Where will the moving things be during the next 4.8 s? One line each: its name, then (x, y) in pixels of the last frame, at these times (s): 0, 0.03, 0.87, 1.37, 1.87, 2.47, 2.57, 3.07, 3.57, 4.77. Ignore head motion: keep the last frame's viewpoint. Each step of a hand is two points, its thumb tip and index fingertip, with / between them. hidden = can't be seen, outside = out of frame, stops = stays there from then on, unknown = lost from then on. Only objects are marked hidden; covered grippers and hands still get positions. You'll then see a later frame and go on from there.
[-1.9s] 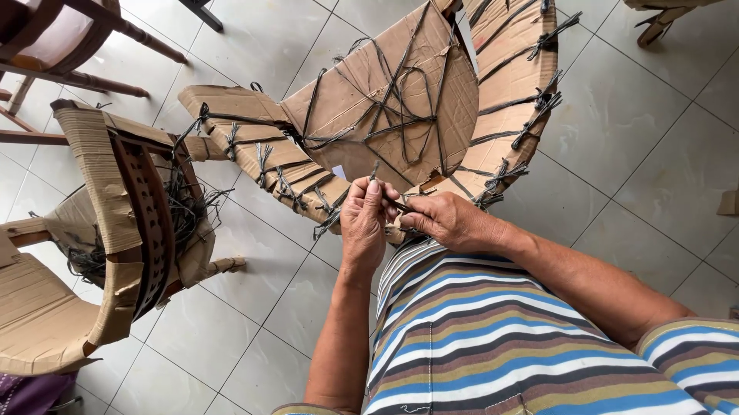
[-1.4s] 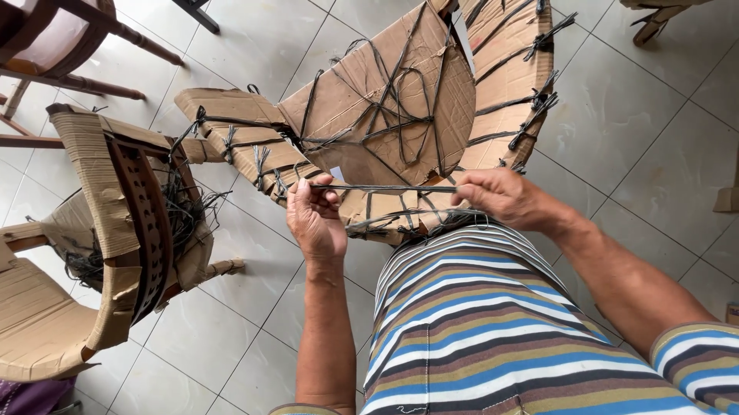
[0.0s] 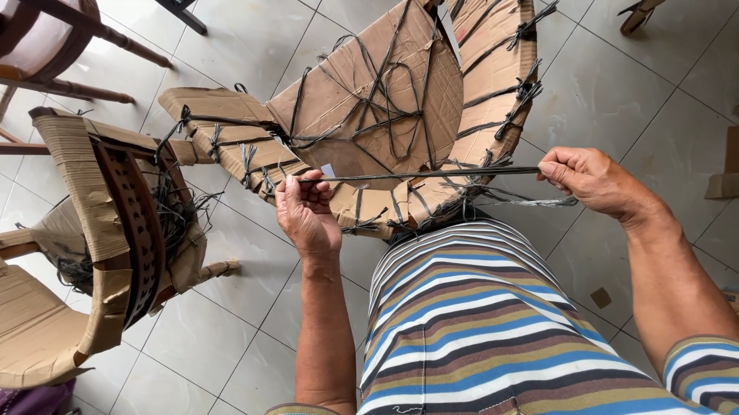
cardboard-wrapped chair with many black ties: (364, 121) (364, 121) (364, 121) (378, 109) (385, 99) (374, 132) stops
black plastic string: (427, 174) (428, 174) (457, 160) (588, 111) (515, 106) (468, 104) (462, 103) (462, 92) (512, 74) (545, 47)
left hand: (290, 179)/(297, 181) (290, 180)/(295, 181) (438, 143)/(439, 146) (475, 157)/(458, 154) (486, 141)/(469, 148) (461, 105)/(461, 112) (461, 105)/(465, 115) (449, 91)/(453, 91) (471, 58)/(479, 62) (544, 48)/(544, 69)
right hand: (541, 165)/(541, 185) (540, 164)/(540, 184) (475, 164)/(453, 156) (628, 92)/(620, 95) unknown

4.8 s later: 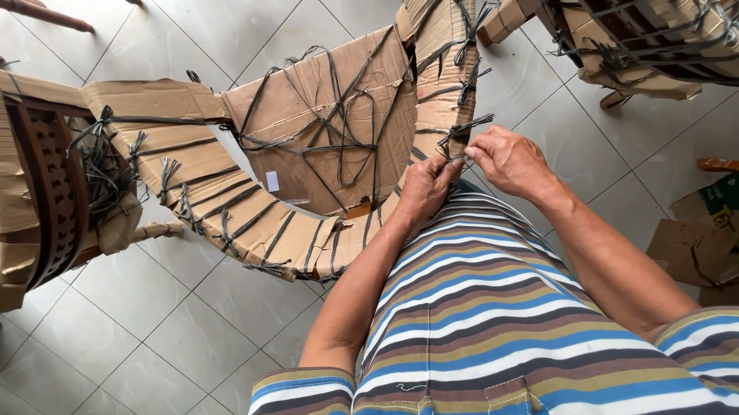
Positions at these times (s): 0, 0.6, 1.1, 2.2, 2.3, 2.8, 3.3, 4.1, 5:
black plastic string: (458, 159) (446, 152) (443, 156) (458, 158) (461, 163) (485, 167) (468, 149) (462, 147) (452, 144)
left hand: (458, 159)/(457, 174) (448, 151)/(448, 167) (442, 147)/(442, 164) (432, 165)/(426, 173) (428, 168)/(423, 176) (466, 162)/(465, 154) (463, 160)/(464, 153) (458, 158)/(457, 156) (447, 160)/(440, 141)
right hand: (470, 146)/(468, 149) (455, 168)/(449, 145) (452, 165)/(449, 160) (484, 152)/(489, 155) (496, 154)/(501, 159) (496, 165)/(496, 170) (470, 148)/(451, 139) (460, 149)/(459, 152) (454, 155)/(453, 153)

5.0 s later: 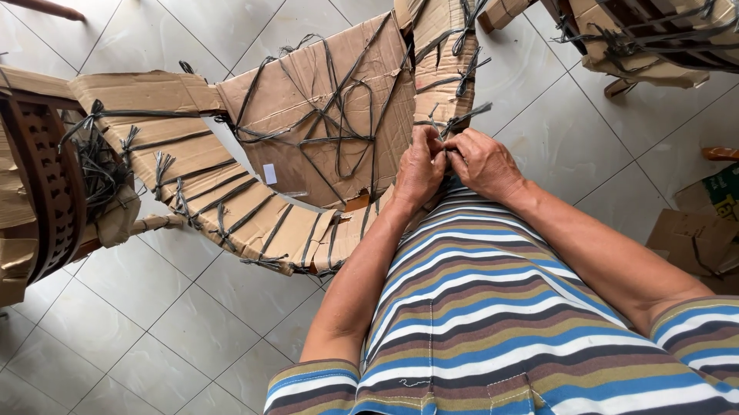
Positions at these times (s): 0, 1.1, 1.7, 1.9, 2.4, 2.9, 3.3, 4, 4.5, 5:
cardboard-wrapped chair with many black ties: (314, 145) (314, 145) (314, 145) (314, 145) (314, 145) (321, 146) (326, 140) (324, 144) (333, 141) (325, 131)
left hand: (441, 155)/(434, 136) (438, 149)/(442, 158) (439, 157)/(445, 162) (442, 159)/(447, 161) (434, 160)/(438, 163) (369, 213)/(370, 225) (370, 217)/(371, 224) (371, 222)/(368, 228) (373, 225)/(368, 228) (390, 313)/(379, 304)
right hand: (448, 151)/(446, 148) (447, 154)/(443, 155) (447, 154)/(444, 155) (448, 152)/(445, 155) (471, 147)/(474, 152) (529, 143)/(535, 153) (500, 158)/(503, 165) (526, 204)/(530, 207) (513, 241)/(516, 238) (526, 225)/(528, 221)

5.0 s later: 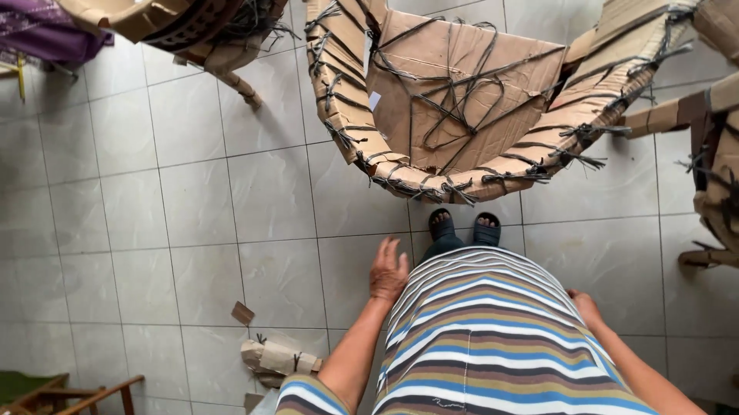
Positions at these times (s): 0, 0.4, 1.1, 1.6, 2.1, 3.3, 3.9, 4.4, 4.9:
cardboard-wrapped chair with carved wooden back: (185, 29) (185, 29) (185, 29) (185, 29) (185, 29) (185, 29) outside outside outside
left hand: (404, 259)/(402, 244) (413, 319)/(413, 321) (400, 214)/(402, 215) (401, 253)/(397, 257) (383, 307)/(388, 310) (241, 234)/(250, 237) (195, 219)/(206, 224) (94, 170)/(103, 171) (74, 104)/(83, 109)
right hand: (559, 289)/(560, 290) (562, 251)/(561, 255) (524, 310)/(519, 312) (537, 302)/(534, 307) (515, 242)/(518, 250) (345, 166)/(350, 171) outside/(169, 12) (175, 13)/(190, 25) (156, 5)/(173, 14)

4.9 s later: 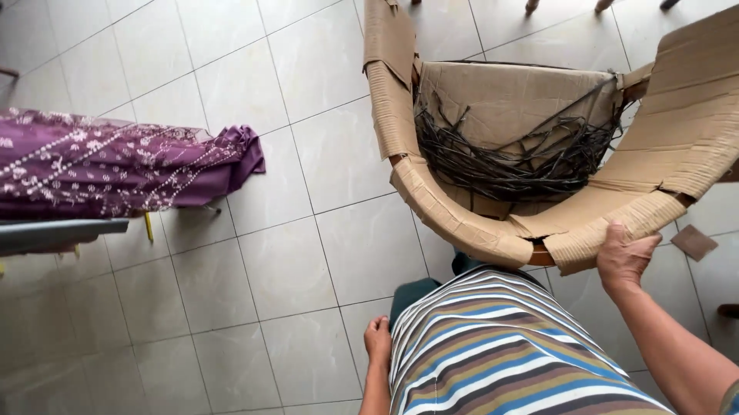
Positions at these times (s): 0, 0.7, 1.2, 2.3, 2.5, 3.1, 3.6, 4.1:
cardboard-wrapped chair with carved wooden back: (525, 144) (519, 159) (506, 159) (491, 148) (502, 160) (493, 158) stops
black plastic string: hidden hidden hidden (435, 103) (460, 70) (369, 26) (434, 86) (426, 96)
left hand: (385, 318)/(386, 317) (298, 150)/(302, 149) (406, 52)/(408, 51) (403, 45)/(410, 44) (402, 48)/(408, 46) (370, 22)/(369, 44) (342, 74)/(347, 83) (361, 94)/(363, 100)
right hand: (619, 222)/(641, 230) (589, 241)/(625, 249) unknown

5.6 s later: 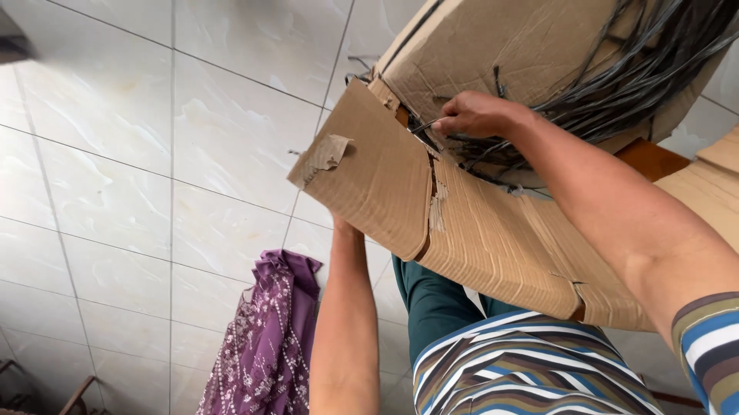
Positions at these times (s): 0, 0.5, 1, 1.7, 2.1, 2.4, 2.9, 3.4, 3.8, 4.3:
black plastic string: (420, 128) (279, 172) (284, 187) (290, 242) (355, 245) (370, 274) (364, 272) (359, 241) (363, 249) (377, 254)
left hand: (322, 173)/(334, 170) (301, 176)/(320, 172) (316, 180)/(329, 173) (299, 236)/(316, 233) (367, 253)/(366, 261) (391, 261)/(394, 253) (384, 254)/(388, 253) (379, 238)/(385, 252) (356, 225)/(371, 245) (344, 245)/(349, 234)
right hand: (437, 126)/(442, 137) (439, 158)/(435, 163) (398, 280)/(423, 222) (374, 276)/(405, 225) (387, 273)/(399, 227) (412, 325)/(389, 295) (379, 314)/(364, 280) (397, 260)/(379, 234) (383, 269)/(369, 251) (392, 264)/(394, 256)

